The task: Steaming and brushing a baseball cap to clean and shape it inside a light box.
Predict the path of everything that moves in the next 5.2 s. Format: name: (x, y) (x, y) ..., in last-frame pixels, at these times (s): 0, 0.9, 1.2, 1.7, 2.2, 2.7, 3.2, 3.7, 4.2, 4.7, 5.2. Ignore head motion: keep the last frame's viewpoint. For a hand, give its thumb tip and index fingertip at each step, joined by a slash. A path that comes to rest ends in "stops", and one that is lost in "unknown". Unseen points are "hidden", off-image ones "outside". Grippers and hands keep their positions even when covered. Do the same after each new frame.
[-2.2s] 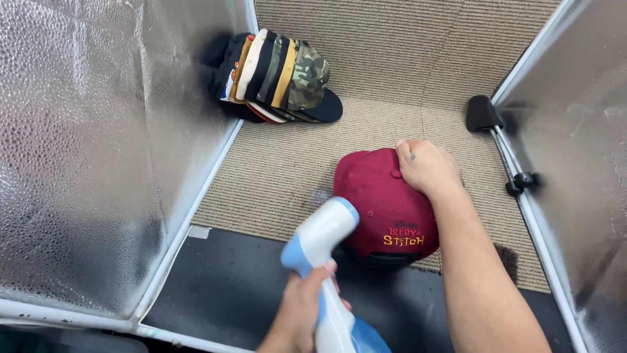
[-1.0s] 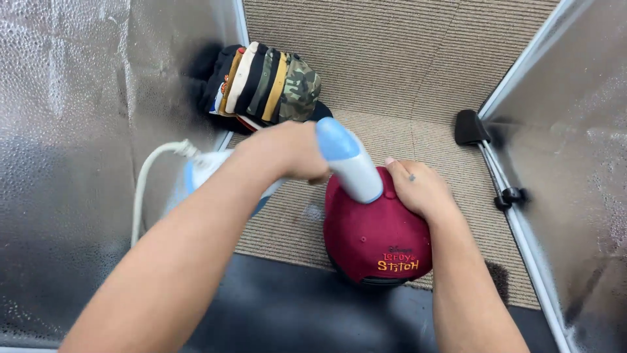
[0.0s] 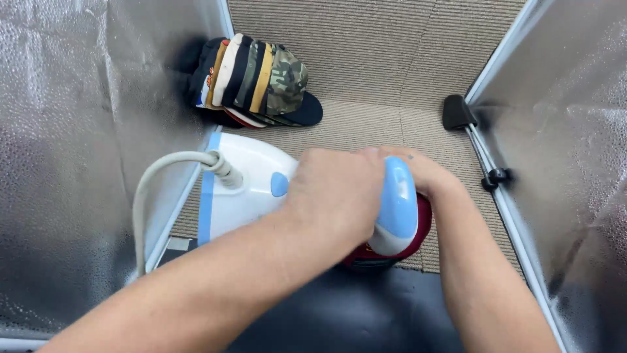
white and blue handheld steamer: (289, 191) (261, 276) (260, 285) (257, 266) (216, 137) (199, 137) stops
maroon Stitch baseball cap: (416, 230) (373, 204) (373, 204) (376, 205) (375, 204) (372, 208) (372, 208) (358, 207) (363, 192) (361, 203) (362, 203)
wooden bristle brush: (464, 254) (464, 254) (464, 254) (464, 254) (464, 254) (464, 254) (450, 262) (483, 249) (366, 247) (347, 291) (309, 298)
left hand: (353, 196)/(357, 183) (286, 276)/(262, 247) (302, 279)/(301, 243) (295, 252)/(283, 253) (236, 132)/(187, 118) (216, 141)/(191, 139) (354, 273)/(309, 235) (345, 258)/(308, 208) (345, 164)/(355, 154) (343, 164)/(355, 155) (351, 165)/(361, 154)
right hand: (370, 149)/(363, 152) (375, 147)/(367, 154) (375, 148)/(368, 155) (376, 146)/(369, 150) (374, 150)/(370, 154) (451, 193)/(460, 196) (439, 287)/(457, 262) (503, 250)/(474, 227) (363, 276)/(363, 256) (348, 308)/(361, 294) (334, 311)/(341, 295)

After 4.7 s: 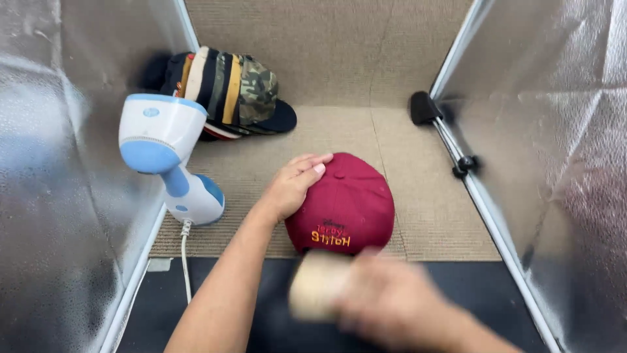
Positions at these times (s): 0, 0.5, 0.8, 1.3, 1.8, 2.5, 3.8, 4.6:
maroon Stitch baseball cap: (342, 204) (342, 204) (339, 209) (339, 216) (348, 230) (347, 218) (332, 238) (333, 228)
wooden bristle brush: (325, 286) (307, 284) (400, 139) (384, 163) (342, 187) (365, 156) (394, 280) (318, 318)
left hand: (319, 167)/(331, 157) (328, 168)/(337, 156) (267, 205)/(251, 187) (338, 259)/(282, 229) (321, 205)/(294, 173) (309, 209)/(274, 192) (297, 199)/(290, 174) (299, 198)/(291, 174)
right hand: (339, 308)/(350, 293) (325, 314)/(331, 296) (420, 131)/(399, 131) (394, 148)/(381, 151) (365, 218)/(355, 189) (373, 153)/(367, 150) (409, 313)/(410, 285) (327, 350)/(325, 319)

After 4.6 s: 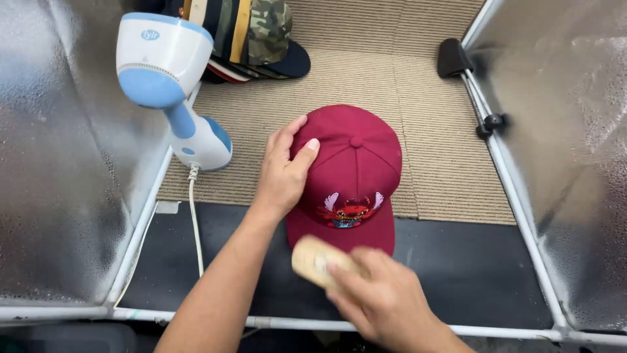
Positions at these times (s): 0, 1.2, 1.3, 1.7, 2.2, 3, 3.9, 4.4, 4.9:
maroon Stitch baseball cap: (345, 179) (348, 209) (347, 205) (351, 204) (345, 198) (343, 191) stops
wooden bristle brush: (325, 265) (289, 114) (286, 84) (304, 119) (383, 108) (401, 144) (456, 190) (463, 188) (484, 189)
left hand: (312, 145)/(304, 119) (313, 242)/(301, 215) (312, 243)/(298, 217) (314, 253)/(298, 232) (312, 246)/(297, 226) (311, 241)/(299, 219) (310, 245)/(299, 222) (311, 244)/(299, 221) (308, 152)/(273, 149)
right hand: (333, 294)/(333, 266) (305, 127)/(300, 114) (294, 106)/(296, 91) (310, 114)/(322, 117) (389, 103)/(384, 102) (413, 154)/(416, 135) (461, 180)/(457, 192) (486, 185)/(482, 182) (389, 151)/(404, 143)

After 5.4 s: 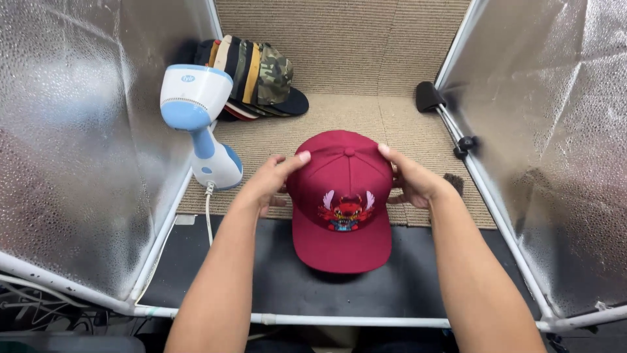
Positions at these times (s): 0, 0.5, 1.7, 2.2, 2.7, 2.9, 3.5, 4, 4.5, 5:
maroon Stitch baseball cap: (342, 200) (342, 197) (338, 174) (338, 169) (342, 160) (343, 161) (345, 171) (344, 171) (343, 166) (348, 174)
left hand: (309, 152)/(283, 157) (319, 151)/(293, 134) (316, 131)/(285, 136) (316, 131)/(301, 137) (322, 137)/(305, 147) (318, 144)/(306, 155) (314, 137)/(300, 148) (318, 130)/(309, 131) (309, 140)/(286, 129) (319, 136)/(305, 127)
right hand: (377, 143)/(374, 155) (368, 149)/(372, 139) (361, 135)/(371, 136) (352, 130)/(359, 132) (364, 126)/(377, 133) (364, 130)/(378, 132) (359, 132)/(369, 126) (363, 139)/(366, 119) (366, 125)/(377, 118) (377, 136)/(384, 129)

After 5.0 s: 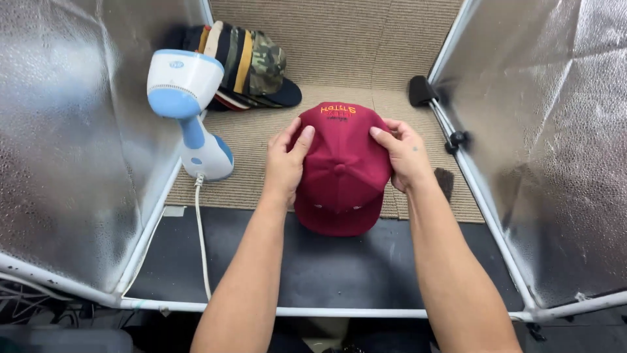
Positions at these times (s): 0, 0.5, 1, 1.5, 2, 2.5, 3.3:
maroon Stitch baseball cap: (341, 167) (339, 214) (335, 244) (333, 247) (345, 271) (354, 273) (337, 277)
left hand: (311, 128)/(297, 118) (347, 254)/(336, 201) (343, 260)/(336, 253) (321, 196)/(321, 183) (313, 191)/(311, 179) (276, 238)/(282, 240) (282, 240)/(275, 223)
right hand: (370, 128)/(377, 122) (389, 177)/(384, 183) (379, 201)/(371, 209) (360, 225)/(345, 199) (380, 262)/(361, 236) (396, 264)/(364, 249) (377, 237)/(365, 235)

